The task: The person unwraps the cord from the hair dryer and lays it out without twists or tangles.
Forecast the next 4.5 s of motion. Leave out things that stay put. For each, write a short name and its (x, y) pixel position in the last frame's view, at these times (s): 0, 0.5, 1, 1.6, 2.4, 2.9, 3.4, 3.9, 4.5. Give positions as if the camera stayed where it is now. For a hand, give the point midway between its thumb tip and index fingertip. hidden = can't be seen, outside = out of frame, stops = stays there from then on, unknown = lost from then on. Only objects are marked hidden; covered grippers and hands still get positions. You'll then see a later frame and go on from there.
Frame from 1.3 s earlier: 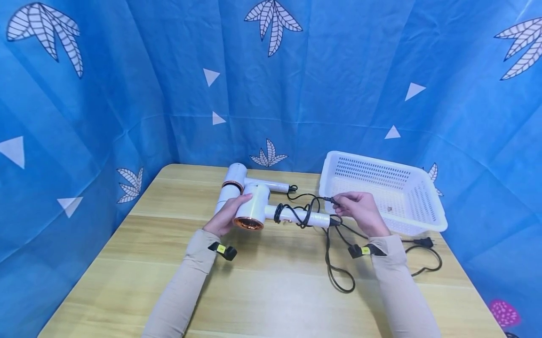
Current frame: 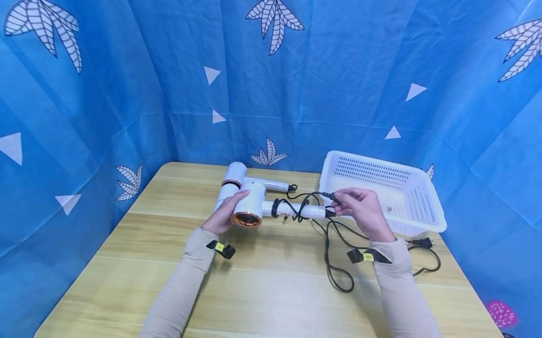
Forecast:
white hair dryer with copper ring: (252, 204) (250, 201) (247, 198) (244, 195) (246, 197) (247, 198) (249, 200) (251, 201) (254, 205)
left hand: (246, 195) (242, 192) (238, 189) (233, 185) (236, 187) (238, 189) (240, 191) (243, 192) (247, 195)
right hand: (332, 195) (326, 200) (321, 208) (314, 216) (318, 223) (326, 219) (335, 211) (345, 199) (353, 190)

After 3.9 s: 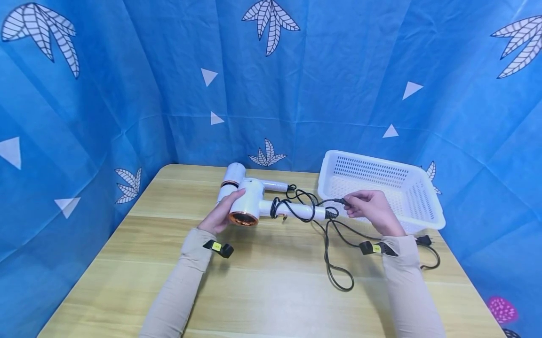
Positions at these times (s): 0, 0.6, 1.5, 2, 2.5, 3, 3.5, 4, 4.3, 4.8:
black power cord with plug: (309, 205) (310, 204) (301, 196) (298, 199) (296, 201) (296, 210) (298, 213) (301, 213) (301, 213) (302, 202)
left hand: (242, 193) (246, 196) (244, 195) (242, 193) (238, 190) stops
right hand: (343, 199) (351, 189) (355, 185) (354, 191) (347, 200) (342, 213) (337, 220) (339, 223) (341, 218) (347, 205)

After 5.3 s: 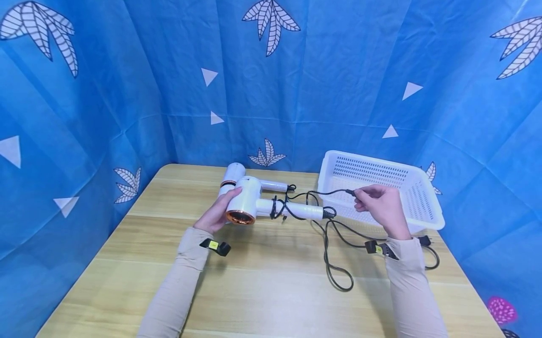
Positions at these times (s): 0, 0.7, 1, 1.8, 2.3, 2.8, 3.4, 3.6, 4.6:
black power cord with plug: (307, 196) (307, 191) (298, 201) (295, 222) (295, 224) (297, 221) (301, 218) (303, 216) (320, 196)
right hand: (352, 192) (362, 179) (360, 182) (342, 203) (339, 207) (342, 204) (348, 197) (351, 193) (376, 171)

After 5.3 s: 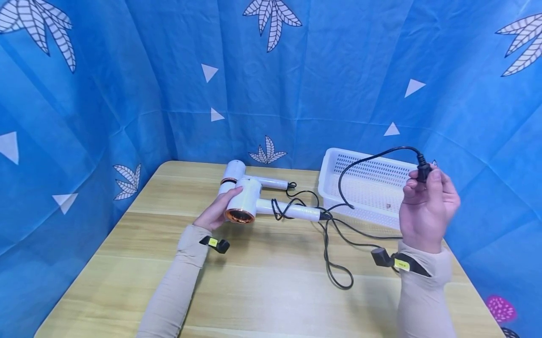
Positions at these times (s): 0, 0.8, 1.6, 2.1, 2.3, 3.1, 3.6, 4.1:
black power cord with plug: (344, 199) (372, 235) (328, 225) (326, 225) (324, 223) (321, 206) (321, 205) (336, 203)
left hand: (240, 191) (238, 190) (230, 182) (229, 181) (229, 180) (231, 184) (234, 187) (237, 190)
right hand: (429, 168) (486, 180) (396, 174) (387, 171) (383, 172) (376, 174) (378, 167) (396, 143)

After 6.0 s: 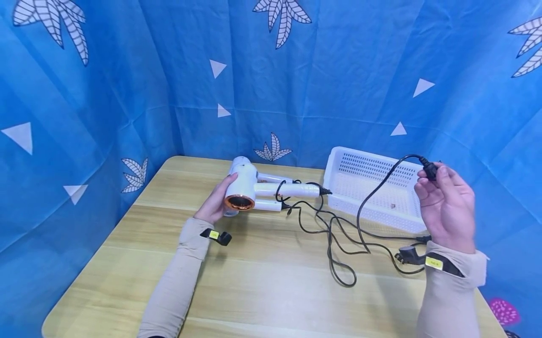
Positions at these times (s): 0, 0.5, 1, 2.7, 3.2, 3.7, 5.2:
white hair dryer with copper ring: (244, 188) (244, 189) (246, 193) (236, 191) (228, 182) (230, 179) (240, 181)
black power cord with plug: (362, 237) (361, 226) (362, 221) hidden hidden hidden (362, 227)
left hand: (233, 175) (234, 176) (237, 182) (228, 180) (219, 175) (217, 168) (231, 168)
right hand: (437, 167) (424, 157) (421, 148) unknown

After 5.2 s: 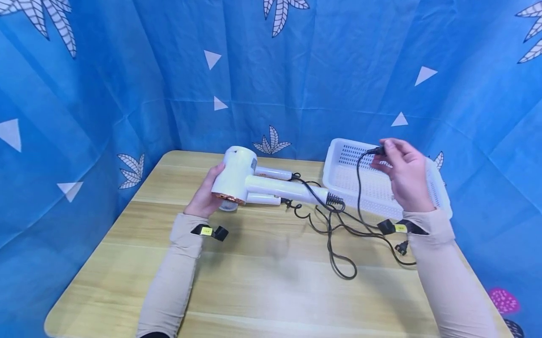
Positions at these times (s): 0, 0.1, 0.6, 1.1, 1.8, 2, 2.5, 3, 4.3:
white hair dryer with copper ring: (237, 177) (238, 175) (241, 174) (240, 174) (242, 179) (242, 180) (240, 182) (233, 180) (218, 214)
black power cord with plug: (362, 222) (355, 226) (340, 231) (335, 234) (357, 231) (362, 231) (371, 228) (369, 229) (363, 262)
left hand: (228, 163) (228, 162) (229, 160) (230, 159) (233, 165) (233, 168) (232, 170) (224, 168) (209, 205)
right hand: (381, 142) (365, 150) (308, 196) (295, 212) (319, 195) (327, 188) (341, 174) (356, 185) (415, 245)

